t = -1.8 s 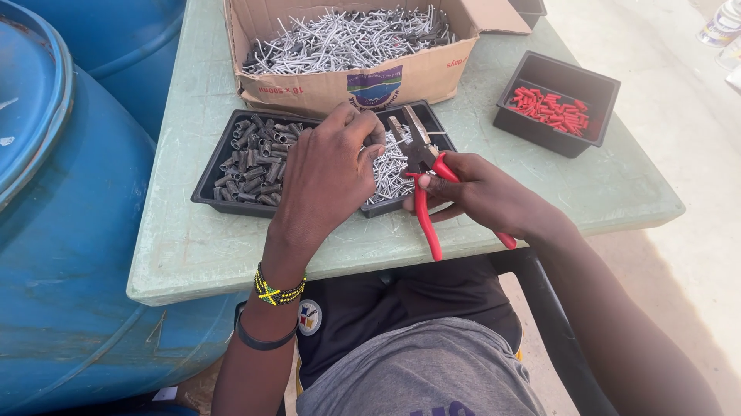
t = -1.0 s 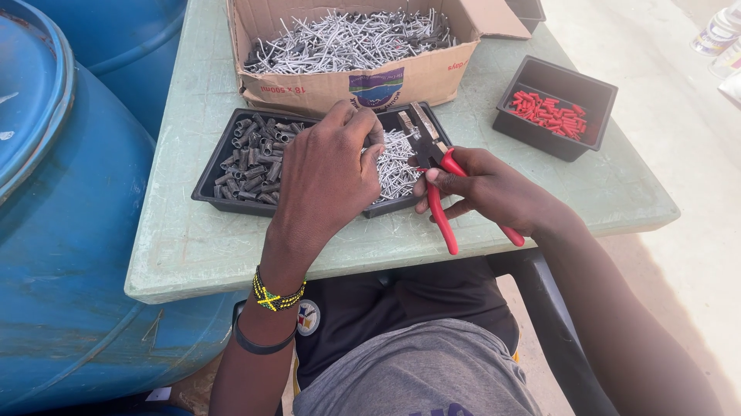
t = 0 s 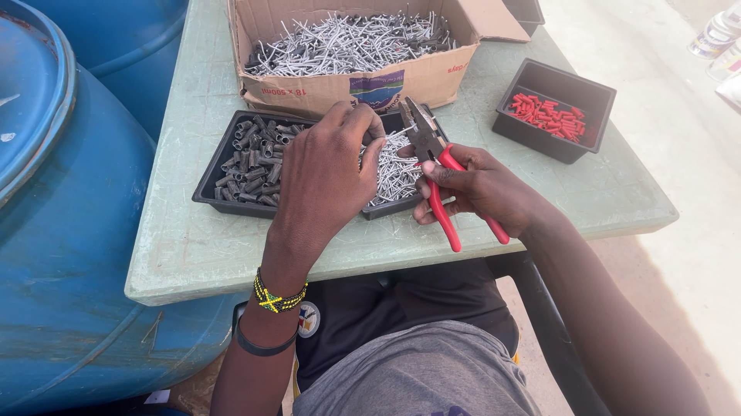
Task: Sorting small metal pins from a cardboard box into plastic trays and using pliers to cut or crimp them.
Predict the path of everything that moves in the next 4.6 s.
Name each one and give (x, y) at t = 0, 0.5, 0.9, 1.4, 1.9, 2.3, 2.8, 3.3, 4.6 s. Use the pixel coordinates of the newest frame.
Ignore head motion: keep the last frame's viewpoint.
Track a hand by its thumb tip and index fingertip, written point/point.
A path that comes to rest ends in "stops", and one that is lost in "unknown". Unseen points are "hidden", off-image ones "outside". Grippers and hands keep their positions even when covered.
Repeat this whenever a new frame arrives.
red-handled pliers: (434, 154) (437, 151) (432, 156) (439, 135) (423, 138) (422, 137) (420, 134) (428, 133) (440, 124)
thin bent metal pin: (401, 132) (403, 130) (400, 134) hidden hidden hidden (393, 107) (413, 100) (393, 123)
left hand: (378, 139)/(375, 139) (379, 130)/(379, 137) (382, 130)/(382, 138) (425, 136)/(421, 123) (535, 250)/(489, 253) (556, 271)/(487, 256) (523, 222)/(480, 225) (392, 115)/(387, 118) (388, 129)/(402, 132)
right hand: (419, 167)/(415, 179) (417, 157)/(412, 176) (416, 159)/(412, 182) (415, 146)/(426, 183) (408, 141)/(400, 166) (400, 142)/(425, 169) (398, 146)/(416, 169) (399, 142)/(411, 173) (421, 139)/(431, 165)

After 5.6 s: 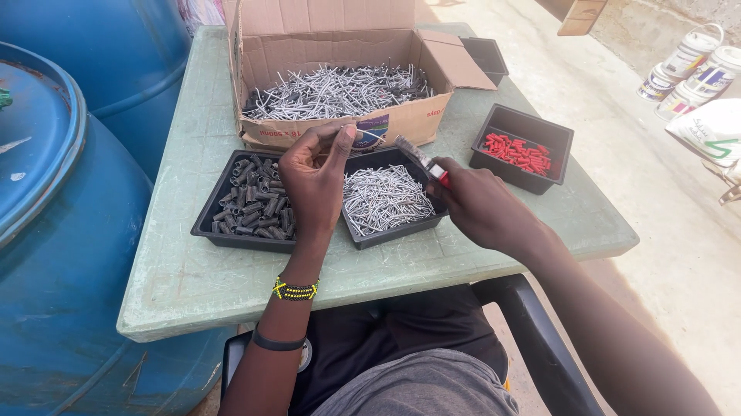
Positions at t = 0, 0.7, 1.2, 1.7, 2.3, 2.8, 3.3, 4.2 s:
thin bent metal pin: (368, 134) (414, 154) (412, 153) (411, 147) (422, 131) (420, 137) (419, 143) (397, 157)
left hand: (353, 128)/(355, 125) (410, 158)/(407, 154) (405, 157)/(404, 157) (408, 157)/(402, 144) (526, 280)/(498, 272) (541, 281)/(492, 288) (424, 159)/(433, 139) (384, 149)/(390, 163)
right hand: (437, 191)/(435, 177) (411, 184)/(410, 202) (416, 184)/(415, 205) (420, 181)/(420, 203) (418, 165)/(409, 196) (407, 175)/(405, 213) (412, 182)/(417, 210) (408, 191)/(422, 230)

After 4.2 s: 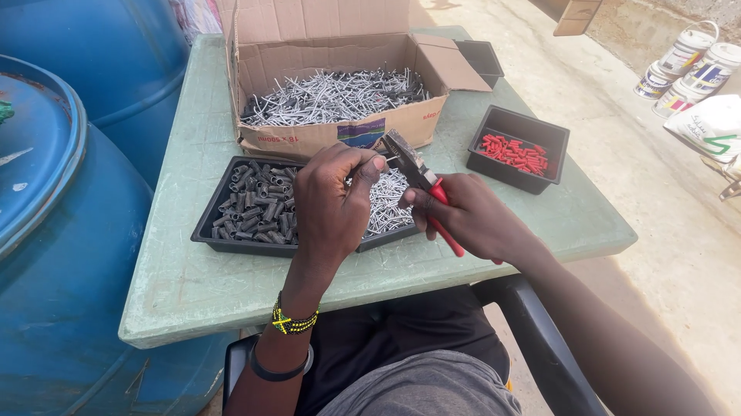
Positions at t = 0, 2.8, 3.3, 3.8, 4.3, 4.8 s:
red-handled pliers: (421, 180) hidden hidden hidden (467, 176) (426, 209)
thin bent metal pin: hidden hidden hidden hidden (406, 147) (403, 187)
left hand: (378, 150)/(385, 164) (339, 91)/(337, 93) (350, 97)/(341, 98) (353, 84)/(347, 93) (389, 164)/(390, 158) (377, 179)/(374, 181)

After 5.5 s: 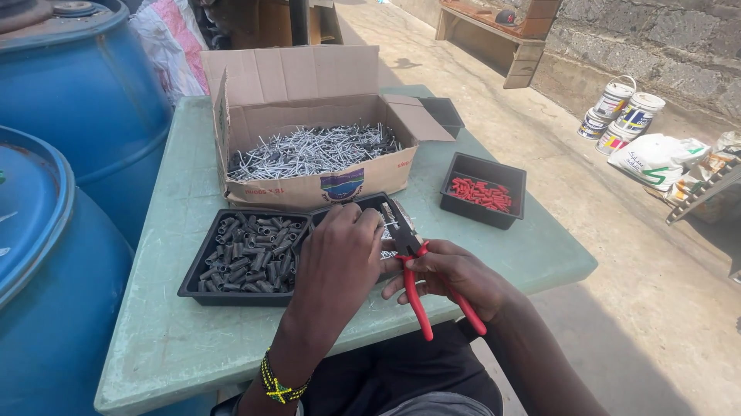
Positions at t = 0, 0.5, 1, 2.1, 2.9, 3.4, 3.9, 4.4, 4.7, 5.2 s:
red-handled pliers: (410, 247) (413, 247) (416, 249) (418, 220) (438, 224) (427, 240) (425, 232) (411, 218) (414, 204) (411, 198)
thin bent metal pin: (390, 225) (397, 227) (398, 227) hidden (428, 201) (407, 218) (404, 206) (391, 192) (390, 187) hidden
left hand: (378, 231)/(376, 230) (386, 235)/(383, 233) (395, 238)/(388, 231) (519, 347)/(472, 330) (460, 256)/(442, 260) (409, 221)/(404, 223) (392, 207)/(402, 232) (361, 196)/(378, 220) (371, 213)/(365, 197) (361, 215)/(359, 198)
right hand: (402, 259)/(381, 254) (401, 259)/(387, 253) (410, 261)/(394, 263) (418, 221)/(376, 232) (420, 229)/(430, 264) (400, 243)/(388, 265) (408, 232)/(397, 273) (392, 221)/(385, 250) (394, 209)/(397, 236) (407, 209)/(413, 181)

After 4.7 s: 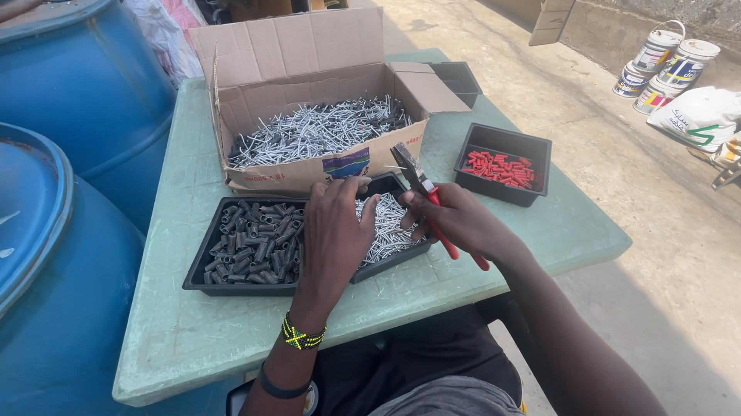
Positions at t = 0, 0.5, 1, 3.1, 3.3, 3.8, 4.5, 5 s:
red-handled pliers: (421, 187) (419, 180) (509, 191) (494, 211) (485, 194) (506, 222) (519, 254) (424, 259)
thin bent metal pin: hidden hidden hidden hidden (375, 156) (356, 219) (366, 232) (372, 235)
left hand: (375, 197)/(369, 181) (366, 199)/(363, 182) (329, 185)/(335, 172) (343, 132)/(343, 124) (358, 171)/(355, 165) (338, 224)/(336, 224) (338, 254)/(333, 254) (345, 257)/(339, 257)
right hand: (399, 193)/(404, 222) (415, 192)/(421, 161) (501, 190)/(463, 196) (484, 230)/(464, 210) (478, 210)/(449, 194) (484, 240)/(455, 218) (500, 266)/(484, 264) (408, 301)/(377, 277)

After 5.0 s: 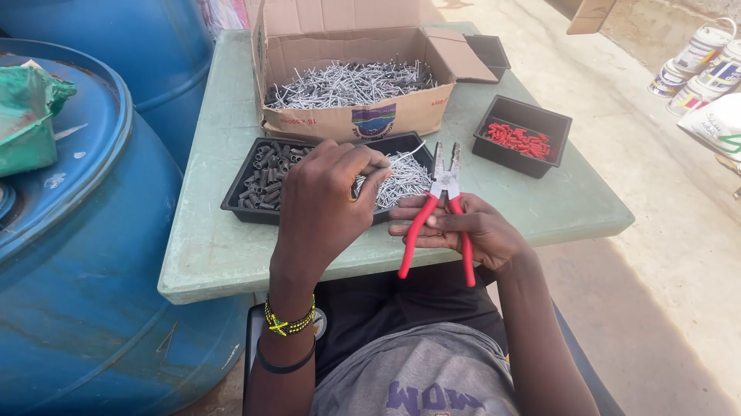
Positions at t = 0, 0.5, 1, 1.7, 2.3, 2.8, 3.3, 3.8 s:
red-handled pliers: (445, 191) (430, 192) (418, 191) (422, 193) (435, 177) (422, 136) (427, 138) (435, 150)
thin bent metal pin: (408, 153) (415, 164) (408, 174) (409, 175) (420, 161) (419, 137) (418, 115) (420, 136)
left hand: (382, 171)/(378, 168) (393, 176)/(391, 175) (390, 185)/(383, 194) (392, 186)/(386, 195) (429, 171)/(417, 162) (496, 219)/(473, 232) (501, 213)/(452, 230) (414, 142)/(414, 134)
right hand: (428, 222)/(401, 205) (414, 216)/(395, 212) (406, 205)/(411, 220) (407, 206)/(400, 223) (417, 199)/(415, 203) (408, 142)/(389, 153) (410, 143)/(410, 165) (411, 158)/(409, 182)

